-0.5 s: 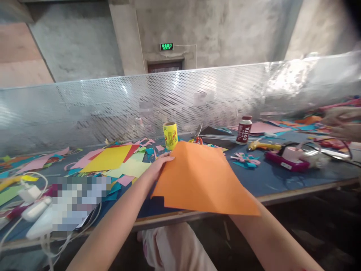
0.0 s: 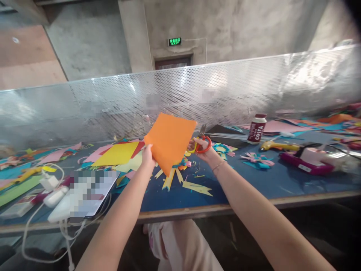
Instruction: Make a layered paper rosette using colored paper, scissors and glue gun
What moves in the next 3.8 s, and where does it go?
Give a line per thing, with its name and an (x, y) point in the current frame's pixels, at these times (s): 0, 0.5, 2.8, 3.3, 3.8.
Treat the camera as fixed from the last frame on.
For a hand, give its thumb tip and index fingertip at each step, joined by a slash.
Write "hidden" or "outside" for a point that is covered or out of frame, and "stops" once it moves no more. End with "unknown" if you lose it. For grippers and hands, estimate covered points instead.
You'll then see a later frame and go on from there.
large orange paper sheet: (188, 158) (174, 144) (153, 123) (153, 123) (156, 125)
red-handled scissors: (202, 140) (202, 140) (188, 146) (188, 147) hidden
right hand: (192, 137)/(191, 140) (191, 144)/(196, 139) (181, 142)/(186, 148) (180, 144)/(186, 150) unknown

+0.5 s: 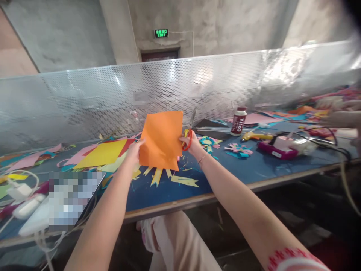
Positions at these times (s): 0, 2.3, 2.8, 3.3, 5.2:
large orange paper sheet: (162, 140) (140, 119) (140, 120) (143, 121) (149, 124)
red-handled scissors: (189, 134) (176, 141) (176, 142) hidden (178, 140)
left hand: (147, 140)/(148, 140) (136, 136)/(134, 133) (136, 136)/(134, 134) (137, 136)/(135, 134) (141, 137)/(140, 135)
right hand: (179, 138)/(184, 134) (169, 138)/(174, 143) (168, 139)/(174, 145) unknown

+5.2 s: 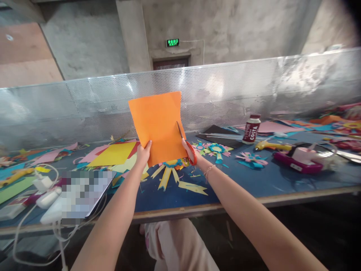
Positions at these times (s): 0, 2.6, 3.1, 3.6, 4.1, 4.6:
large orange paper sheet: (159, 128) (163, 129) (163, 130) (146, 124) (158, 131) (160, 132)
red-handled scissors: (187, 145) (190, 143) (189, 144) (199, 145) (197, 147) (197, 148)
left hand: (150, 141)/(149, 138) (153, 141)/(152, 139) (154, 142)/(154, 141) (138, 138)/(137, 136) (143, 138)/(143, 138) (144, 139)/(143, 137)
right hand: (181, 138)/(176, 147) (184, 137)/(175, 140) (182, 138)/(178, 143) (191, 145)/(196, 148) (189, 150)/(192, 148) (189, 152)/(193, 148)

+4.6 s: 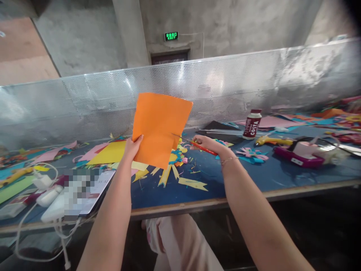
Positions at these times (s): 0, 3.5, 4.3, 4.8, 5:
large orange paper sheet: (159, 129) (135, 148) stops
red-handled scissors: (196, 145) (203, 157) stops
yellow hot glue gun: (268, 141) hidden (201, 128) (193, 137) (195, 137)
left hand: (143, 136)/(142, 135) (176, 150)/(172, 152) (178, 152)/(174, 154) (173, 150)/(171, 151) (173, 151)/(172, 152)

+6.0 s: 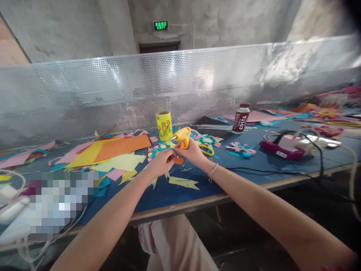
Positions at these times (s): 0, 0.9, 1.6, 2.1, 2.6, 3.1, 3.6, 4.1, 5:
yellow hot glue gun: (183, 135) (184, 135) (199, 124) (195, 128) (190, 130) (185, 133) stops
small orange paper strip: (178, 160) (179, 159) (172, 151) (165, 146) (173, 152) (173, 150) (167, 145) stops
left hand: (174, 159)/(176, 160) (174, 157)/(177, 158) (170, 151)/(168, 152) (165, 149)/(162, 148) (172, 154)/(169, 154) (176, 156)/(171, 156) (169, 149)/(166, 150) stops
right hand: (174, 148)/(179, 144) (176, 147)/(180, 143) (196, 135)/(198, 129) (198, 137)/(198, 134) unknown

